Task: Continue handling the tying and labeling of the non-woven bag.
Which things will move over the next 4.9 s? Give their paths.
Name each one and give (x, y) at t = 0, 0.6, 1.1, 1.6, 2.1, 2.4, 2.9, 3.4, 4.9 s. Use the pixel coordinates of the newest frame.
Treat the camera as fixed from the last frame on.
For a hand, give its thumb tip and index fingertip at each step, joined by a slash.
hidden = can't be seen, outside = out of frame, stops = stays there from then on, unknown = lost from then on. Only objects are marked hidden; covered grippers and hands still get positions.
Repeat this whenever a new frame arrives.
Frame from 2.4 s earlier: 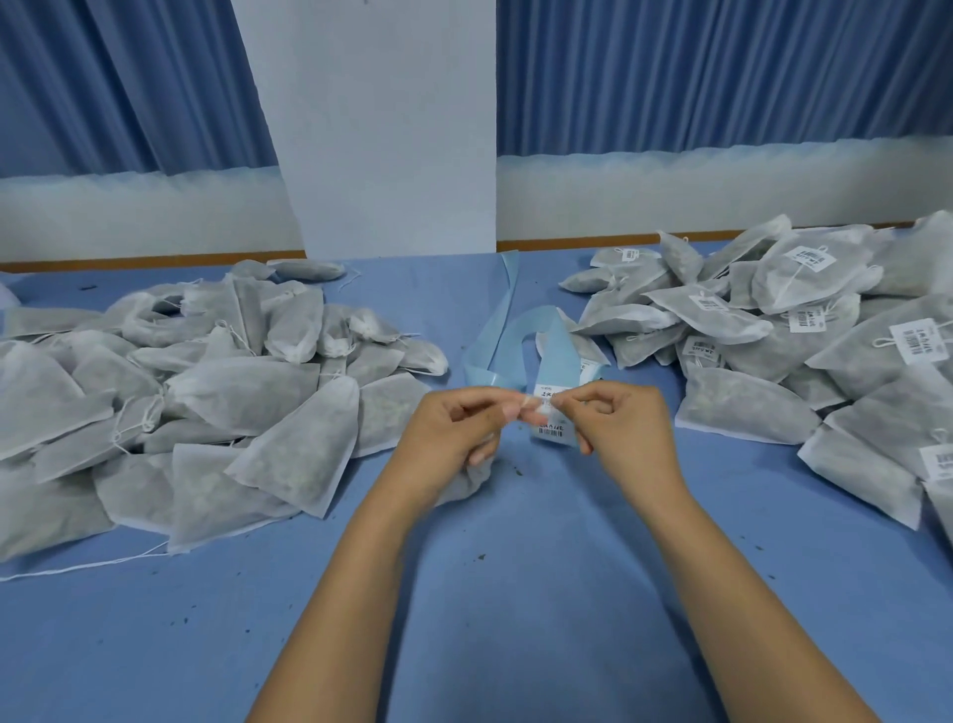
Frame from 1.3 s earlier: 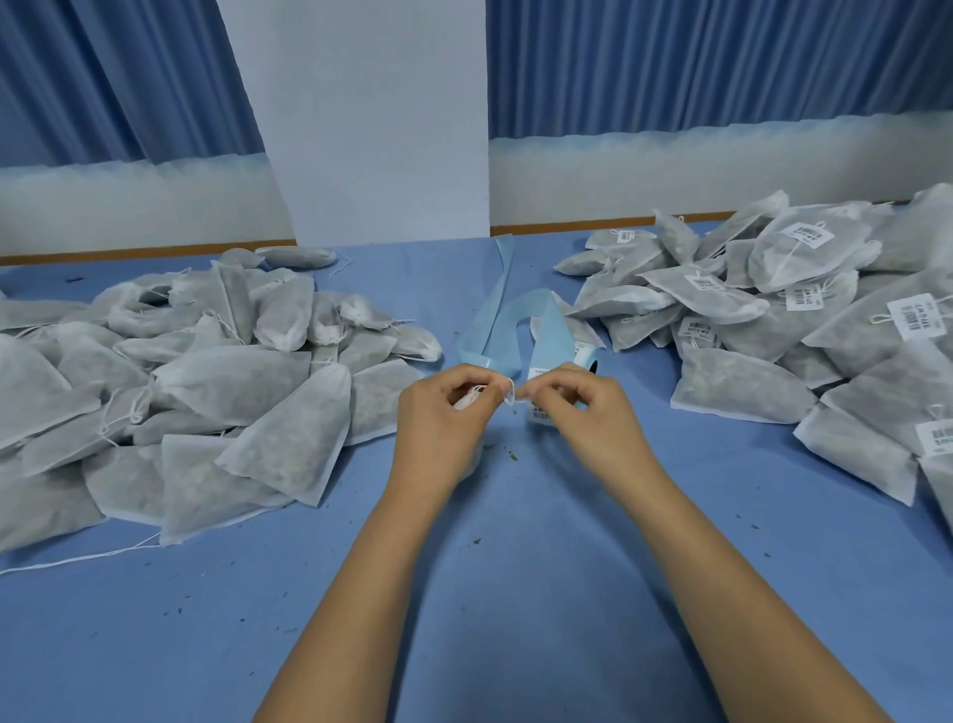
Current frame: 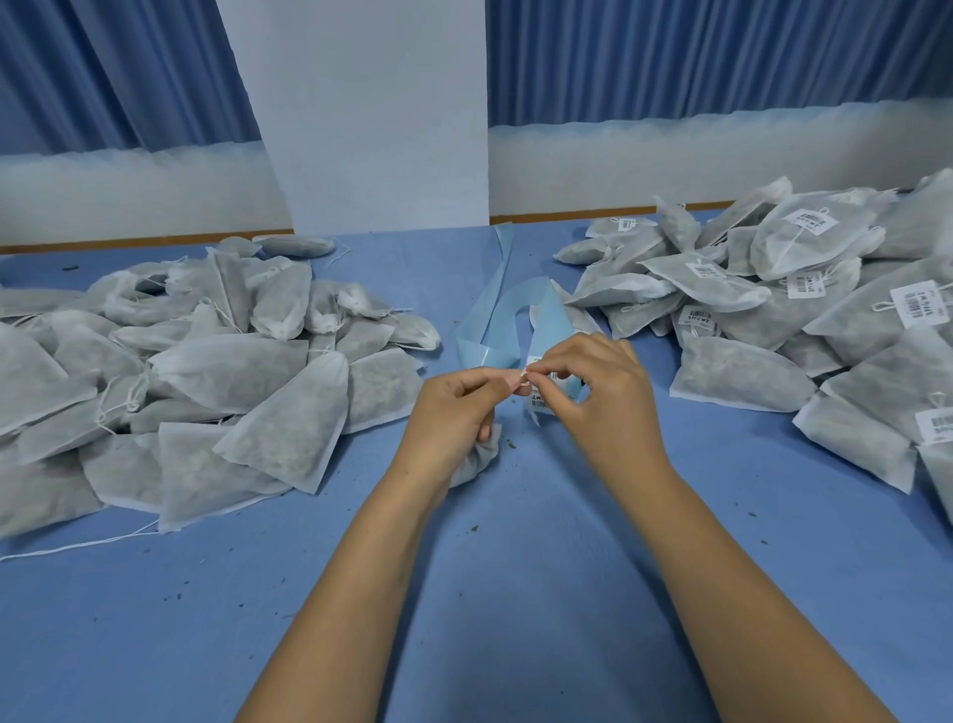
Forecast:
white non-woven drawstring bag: (476, 455) (473, 456) (451, 452) (451, 425) (458, 406) (471, 378) (440, 364) (514, 349) (504, 347)
label roll with blue backing strip: (557, 382) (557, 382) (557, 382) (557, 382) (557, 382) (557, 382) (552, 379) (565, 357) (569, 358)
left hand: (518, 372)/(531, 386) (510, 378)/(529, 391) (506, 385)/(512, 379) (475, 377)/(473, 381) (419, 334)/(456, 359) (460, 371)/(473, 350) (435, 344)/(376, 305) (506, 379)/(524, 361) (520, 385)/(518, 370)
right hand: (531, 371)/(535, 376) (523, 382)/(531, 389) (570, 347)/(559, 366) (571, 331)/(567, 331) (481, 418)/(480, 410) (502, 403)/(500, 392) (559, 371)/(585, 374) (551, 389)/(551, 387) (541, 374)/(527, 388)

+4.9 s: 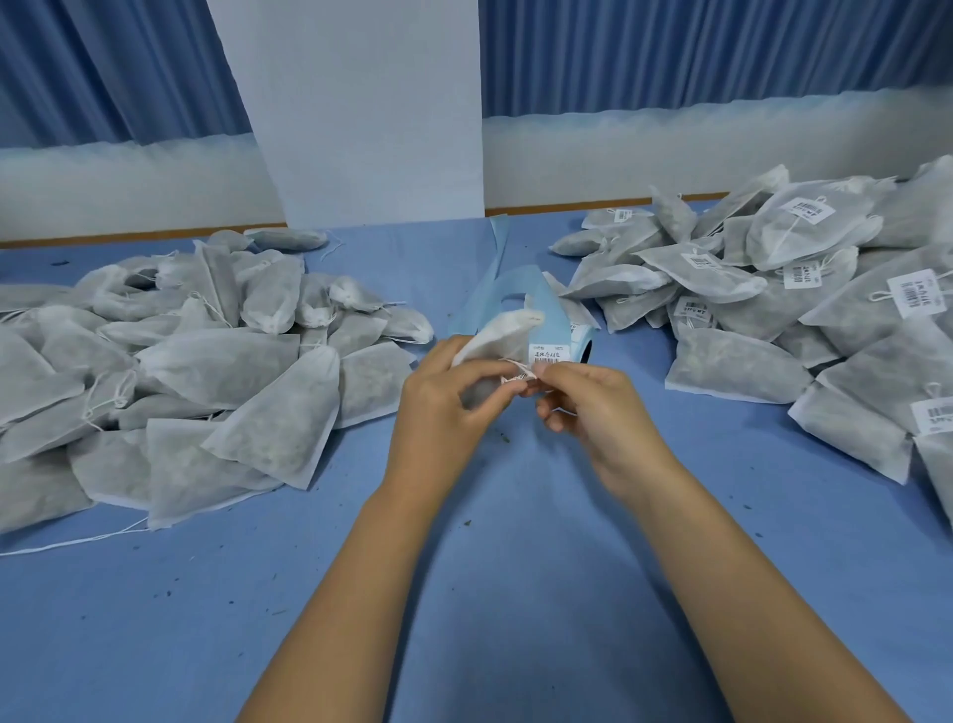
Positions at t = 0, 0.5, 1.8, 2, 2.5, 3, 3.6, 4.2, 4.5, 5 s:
white non-woven drawstring bag: (497, 340) (480, 355) (507, 383) (554, 365) (693, 145) (713, 199) stops
white non-woven drawstring bag: (372, 383) (372, 383) (372, 383) (372, 383) (372, 383) (372, 383) (399, 361) (389, 365) hidden hidden
white barcode label: (529, 380) (505, 370) (515, 366) (563, 361) (705, 134) (713, 193) stops
left hand: (513, 378)/(510, 363) (489, 375)/(497, 332) (498, 333)/(470, 294) (580, 349)/(540, 335) (663, 268)/(601, 267) (533, 333)/(548, 322) (430, 345)/(428, 389) (332, 361)/(363, 351) (486, 361)/(499, 344) (502, 388)/(496, 401)
right hand: (534, 367)/(519, 381) (515, 363)/(522, 378) (527, 370)/(529, 389) (591, 369)/(590, 395) (727, 239)/(704, 243) (552, 363)/(543, 355) (460, 414)/(478, 365) (476, 406)/(469, 439) (499, 391)/(491, 420) (549, 349)/(548, 357)

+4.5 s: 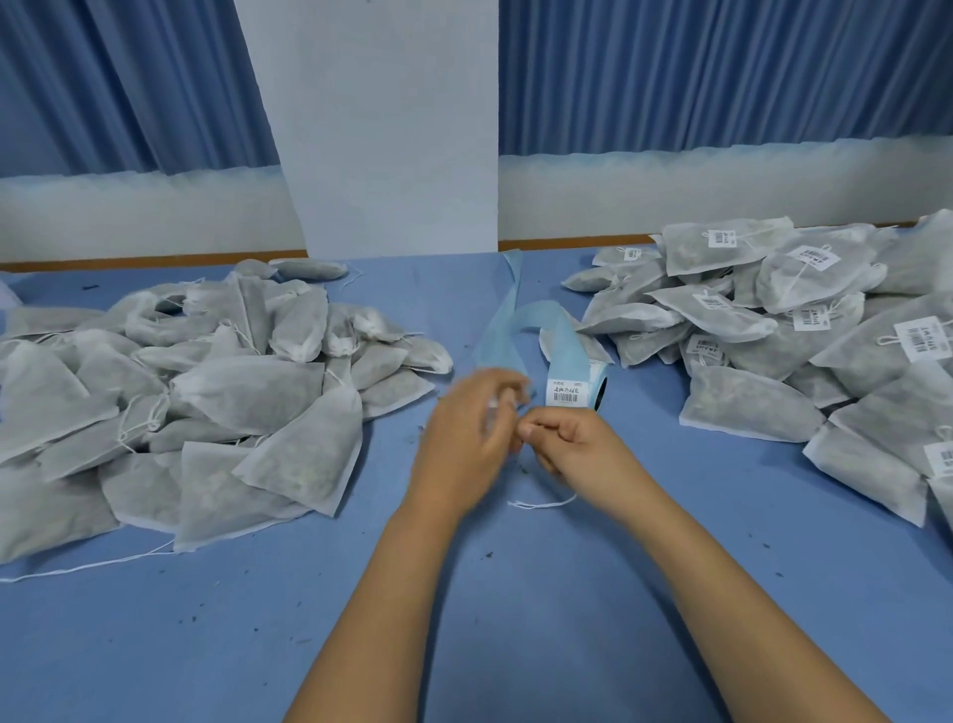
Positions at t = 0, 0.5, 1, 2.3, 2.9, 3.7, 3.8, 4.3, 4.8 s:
white non-woven drawstring bag: hidden hidden hidden (486, 464) (490, 470) (456, 431) (465, 431) (497, 416) (521, 358)
left hand: (510, 394)/(522, 378) (524, 421)/(519, 434) (500, 401)/(513, 389) (518, 415)/(525, 431) (521, 415)/(533, 432) (451, 369)/(457, 401) (437, 361)/(463, 383) (519, 383)/(480, 348) (526, 388)/(538, 380)
right hand: (521, 424)/(514, 451) (570, 384)/(570, 392) (524, 418)/(509, 420) (529, 413)/(532, 424) (538, 416)/(542, 428) (530, 402)/(527, 408) (497, 428)/(496, 433) (514, 422)/(513, 426) (575, 416)/(576, 415)

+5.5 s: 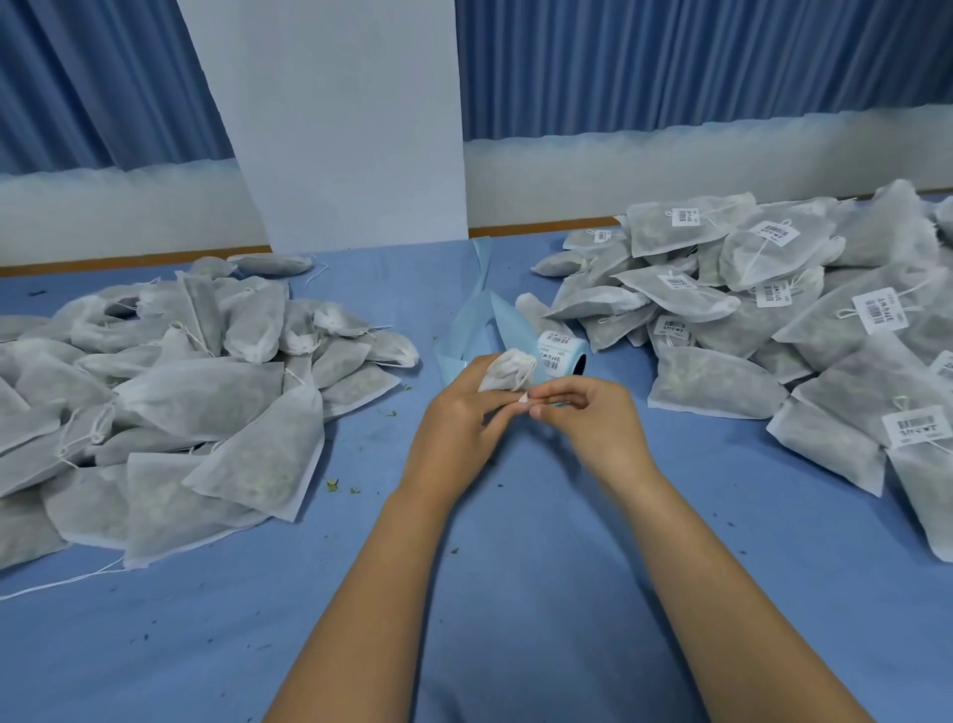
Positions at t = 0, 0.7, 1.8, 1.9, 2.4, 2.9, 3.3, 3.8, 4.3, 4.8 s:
white non-woven drawstring bag: (506, 373) (448, 369) (484, 398) (484, 397) (481, 393) (494, 400) (514, 405) (624, 438) (687, 389) (687, 389)
label roll with blue backing strip: (560, 355) (557, 354) (547, 377) stops
white barcode label: (526, 400) (476, 372) (490, 385) (497, 387) (498, 381) (504, 387) (519, 397) (624, 416) (648, 401) (672, 386)
left hand: (518, 397)/(527, 391) (451, 362)/(469, 359) (492, 401)/(503, 344) (502, 405)/(506, 344) (489, 384)/(494, 336) (487, 388)/(508, 342) (533, 389)/(497, 310) (651, 437)/(628, 432) (751, 364)/(721, 366) (556, 409)/(580, 410)
right hand: (528, 409)/(528, 396) (544, 359)/(543, 375) (497, 390)/(505, 412) (503, 388)/(514, 412) (497, 389)/(517, 413) (508, 383)/(513, 379) (531, 393)/(527, 403) (648, 463)/(640, 474) (705, 389)/(690, 380) (537, 428)/(514, 416)

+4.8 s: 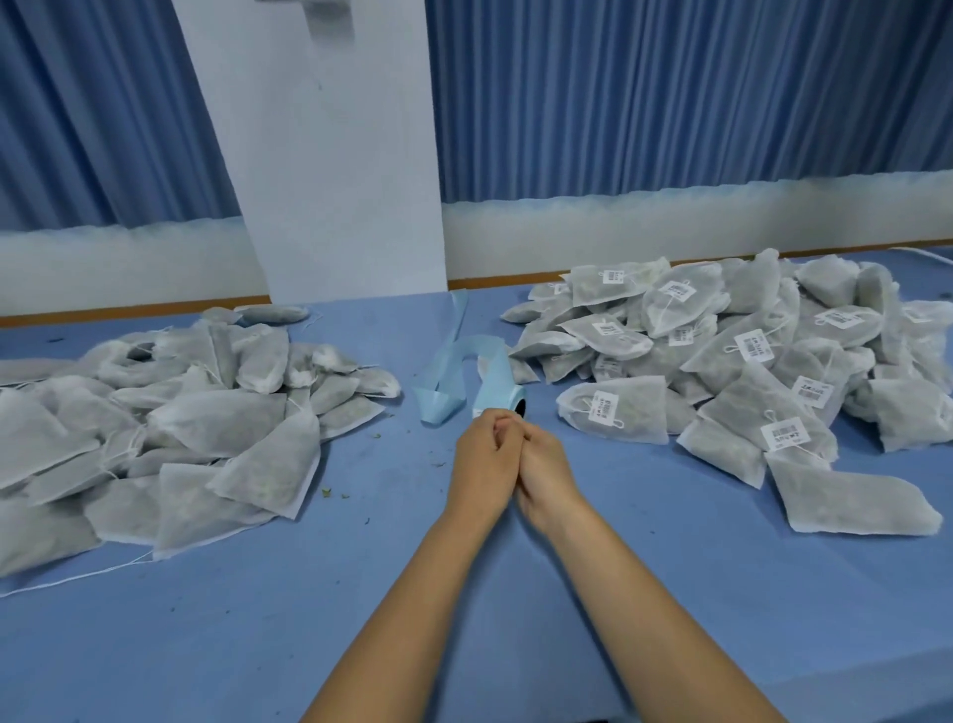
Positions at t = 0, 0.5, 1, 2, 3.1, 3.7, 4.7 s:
white non-woven drawstring bag: (274, 464) (263, 475) (418, 439) (392, 470) (412, 463) (413, 472) (405, 491)
left hand: (506, 423)/(525, 423) (334, 453)/(300, 424) (445, 429)/(447, 417) (426, 426)/(434, 408) (434, 424)/(440, 430) (434, 423)/(445, 435) (441, 437)/(443, 449)
right hand: (493, 439)/(474, 429) (425, 467)/(422, 462) (444, 447)/(431, 429) (441, 435)/(431, 441) (442, 425)/(445, 431) (442, 427)/(449, 432) (509, 399)/(501, 402)

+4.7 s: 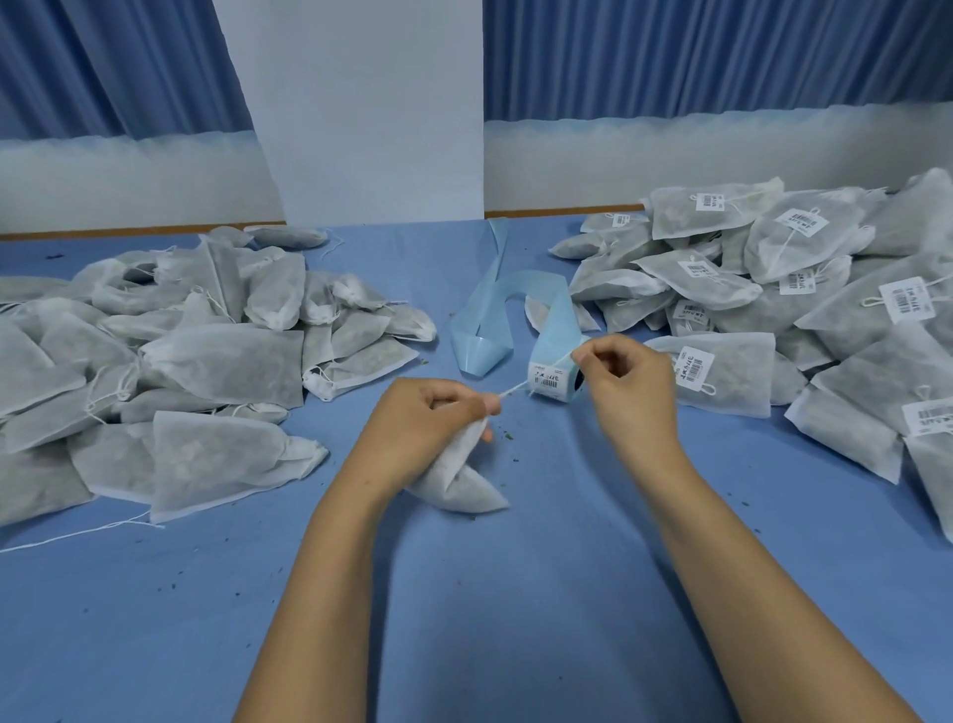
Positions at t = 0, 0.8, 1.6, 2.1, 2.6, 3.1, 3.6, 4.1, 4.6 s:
white non-woven drawstring bag: (456, 471) (454, 411) (488, 319) (536, 328) (533, 340) (460, 337) (509, 408) (510, 388) (529, 392)
label roll with blue backing strip: (555, 374) (555, 374) (560, 363) (580, 347) (600, 313) (592, 327) (587, 340) stops
white barcode label: hidden hidden (545, 376) (566, 356) (551, 366) (484, 330) (544, 379) (564, 341) (526, 361)
left hand: (494, 398)/(497, 413) (437, 357)/(454, 361) (478, 346)/(505, 340) (534, 350)/(552, 340) (545, 361)/(547, 355) (459, 327)/(473, 325) (525, 364)/(538, 364) (511, 363)/(520, 334) (545, 391)/(543, 329)
right hand: (578, 352)/(571, 357) (469, 428)/(468, 430) (559, 391)/(572, 385) (575, 365)/(578, 372) (552, 372)/(556, 355) (564, 370)/(568, 362) (532, 364)/(539, 359) (565, 337)/(577, 327) (540, 380)/(537, 361)

